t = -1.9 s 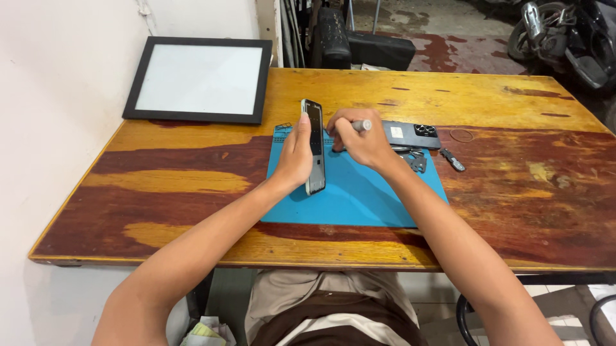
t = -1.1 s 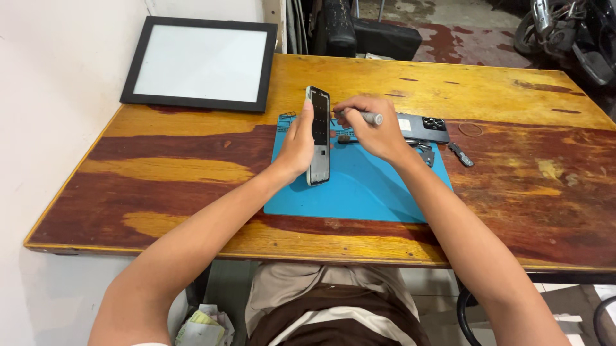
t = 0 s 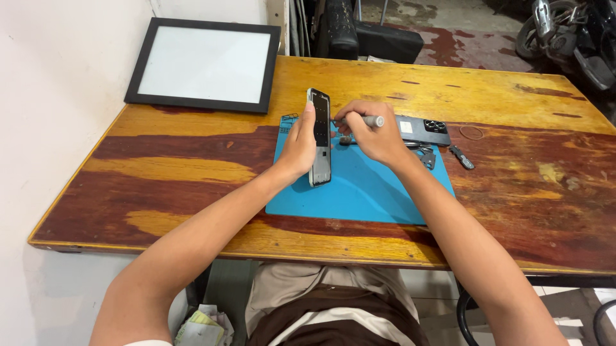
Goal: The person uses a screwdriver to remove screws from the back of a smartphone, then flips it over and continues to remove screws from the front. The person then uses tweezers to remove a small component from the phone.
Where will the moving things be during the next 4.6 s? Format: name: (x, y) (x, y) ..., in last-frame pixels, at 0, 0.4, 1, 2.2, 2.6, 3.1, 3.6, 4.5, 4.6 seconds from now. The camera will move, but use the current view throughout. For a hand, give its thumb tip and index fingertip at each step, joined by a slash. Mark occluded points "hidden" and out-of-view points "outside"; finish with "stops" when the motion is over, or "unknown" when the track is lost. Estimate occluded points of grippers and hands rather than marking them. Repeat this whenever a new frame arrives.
silver precision screwdriver: (358, 120) (355, 127) (352, 134) (347, 143) (347, 145) (344, 147) (343, 147) (334, 147) (334, 146)
left hand: (307, 105)/(332, 119) (305, 104)/(329, 124) (303, 103)/(328, 124) (299, 103)/(327, 121) (303, 102)/(331, 120) (302, 103)/(332, 115) (303, 103)/(332, 115) (299, 103)/(331, 115) (292, 100)/(332, 115)
right hand: (351, 114)/(337, 118) (346, 119)/(335, 130) (339, 134)/(335, 149) (336, 146)/(336, 165) (335, 149)/(333, 167) (333, 151)/(331, 169) (331, 150)/(328, 170) (323, 147)/(314, 163) (324, 145)/(314, 160)

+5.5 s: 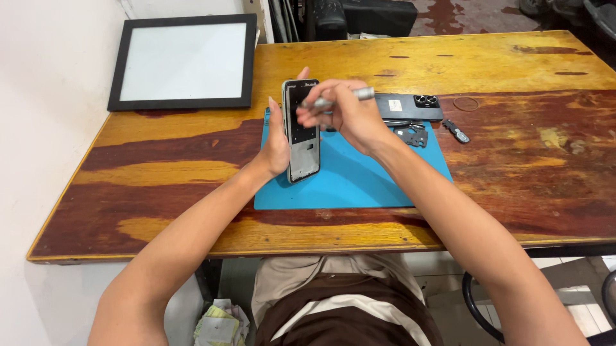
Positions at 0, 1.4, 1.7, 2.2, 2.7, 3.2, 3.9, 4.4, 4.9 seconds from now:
opened smartphone with exposed battery: (303, 133) (298, 127) (300, 129) (307, 131) (311, 133) (300, 139) (328, 126) (345, 152) (346, 174)
silver precision screwdriver: (337, 99) (315, 145) (328, 140) (365, 88) (336, 111) (318, 134) (358, 123) (361, 124) (347, 142)
clear phone back cover with camera plate: hidden hidden hidden hidden (292, 125) (275, 121) (290, 124) (290, 139) (269, 155)
left hand: (267, 102)/(303, 76) (273, 92)/(305, 74) (278, 94)/(306, 77) (286, 98)/(308, 85) (311, 105)/(311, 109) (276, 92)/(292, 111) (289, 95)/(304, 95) (303, 115)/(303, 114) (307, 157)/(311, 122)
right hand: (327, 88)/(310, 101) (305, 151)/(296, 167) (315, 146)/(312, 162) (357, 59)/(346, 103) (318, 107)/(316, 110) (300, 143)/(299, 134) (341, 131)/(333, 124) (334, 135)/(327, 129) (325, 170)/(332, 153)

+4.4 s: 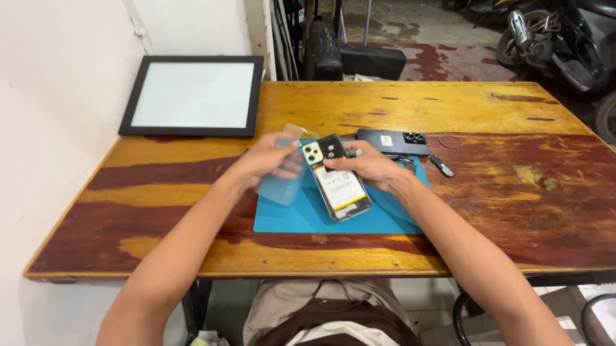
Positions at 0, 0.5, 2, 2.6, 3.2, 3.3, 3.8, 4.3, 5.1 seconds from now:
opened smartphone with exposed battery: (336, 178) (337, 199) (326, 201) (326, 201) (310, 194) stops
silver precision screwdriver: (351, 153) (338, 169) (365, 129) (356, 137) (364, 137) (361, 139) (350, 138) (351, 147) (347, 155)
clear phone back cover with camera plate: (285, 165) (266, 180) (263, 177) (235, 185) stops
left hand: (297, 143)/(297, 142) (301, 182)/(305, 149) (267, 209)/(277, 158) (288, 212)/(307, 155) (301, 216)/(291, 176) (304, 218)/(303, 171) (326, 224)/(327, 194) (331, 216)/(328, 194) (329, 215)/(328, 194)
right hand: (326, 162)/(320, 156) (317, 194)/(324, 178) (363, 136)/(361, 126) (353, 143)/(356, 137) (357, 128)/(362, 133) (356, 133)/(362, 135) (346, 131)/(350, 113) (346, 139)/(352, 128) (339, 162)/(332, 149)

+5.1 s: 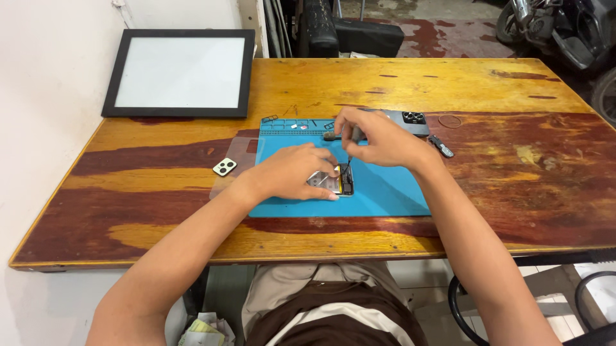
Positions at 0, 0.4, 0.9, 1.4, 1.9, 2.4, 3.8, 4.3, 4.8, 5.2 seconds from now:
opened smartphone with exposed battery: (314, 180) (314, 180) (314, 180) (314, 180) (314, 180) (314, 180) (311, 176) (306, 172) stops
left hand: (333, 201)/(331, 180) (332, 200)/(332, 179) (332, 200)/(332, 177) (333, 200)/(333, 177) (333, 201)/(334, 178) (332, 200)/(333, 176) (328, 193)/(327, 171) (331, 166)/(328, 153) (332, 156)/(331, 150) (311, 140)/(307, 139)
right hand: (345, 146)/(338, 133) (349, 151)/(337, 122) (348, 134)/(340, 116) (341, 152)/(334, 144) (342, 130)/(360, 132) (351, 147)/(349, 123) (344, 126)/(343, 112) (342, 131)/(339, 115) (343, 134)/(340, 119) (341, 137)/(341, 124)

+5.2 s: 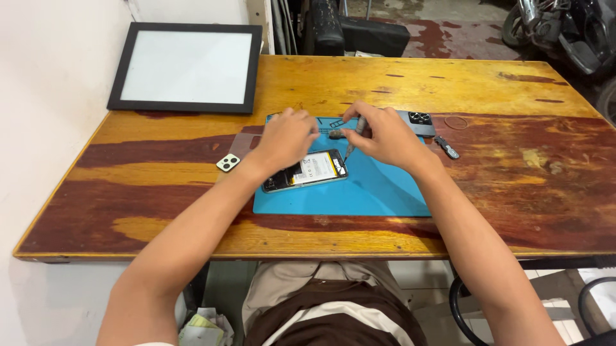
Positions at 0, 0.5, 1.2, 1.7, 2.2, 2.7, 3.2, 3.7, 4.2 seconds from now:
left hand: (315, 137)/(312, 136) (305, 130)/(304, 131) (309, 137)/(304, 134) (315, 144)/(308, 137) (329, 166)/(325, 148) (334, 186)/(335, 161) (336, 183)/(337, 163) (334, 180)/(335, 163) (324, 127)/(322, 142)
right hand: (346, 134)/(347, 121) (350, 138)/(344, 117) (347, 147)/(342, 128) (348, 139)/(348, 119) (351, 139)/(348, 116) (355, 127)/(356, 111) (351, 132)/(349, 117) (349, 132)/(349, 119) (348, 139)/(341, 115)

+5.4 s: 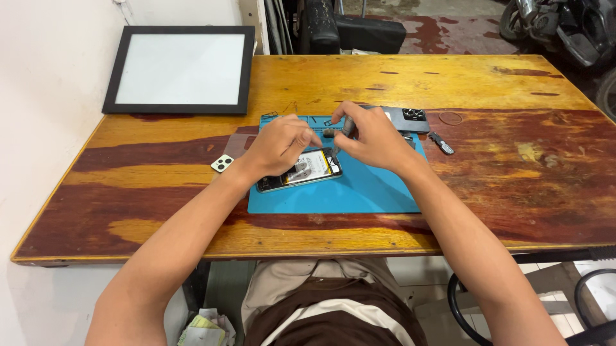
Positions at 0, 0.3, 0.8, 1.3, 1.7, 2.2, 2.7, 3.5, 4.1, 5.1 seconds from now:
silver precision screwdriver: (343, 136) (342, 135) (343, 135) (337, 135) (336, 131) (338, 132) (341, 132) (350, 127) (355, 125) (344, 133)
left hand: (315, 133)/(317, 147) (315, 132)/(317, 146) (316, 134)/(318, 148) (314, 134)/(316, 149) (319, 137)/(330, 143) (317, 121)/(311, 154) (318, 138)/(315, 151) (328, 168)/(328, 164) (326, 157)/(327, 152) (301, 150)/(308, 147)
right hand: (339, 136)/(337, 122) (337, 134)/(336, 122) (334, 132)/(338, 123) (327, 136)/(330, 124) (335, 142)/(320, 115) (323, 132)/(322, 117) (338, 135)/(329, 114) (348, 110)/(345, 102) (353, 107)/(351, 99) (334, 123)/(335, 114)

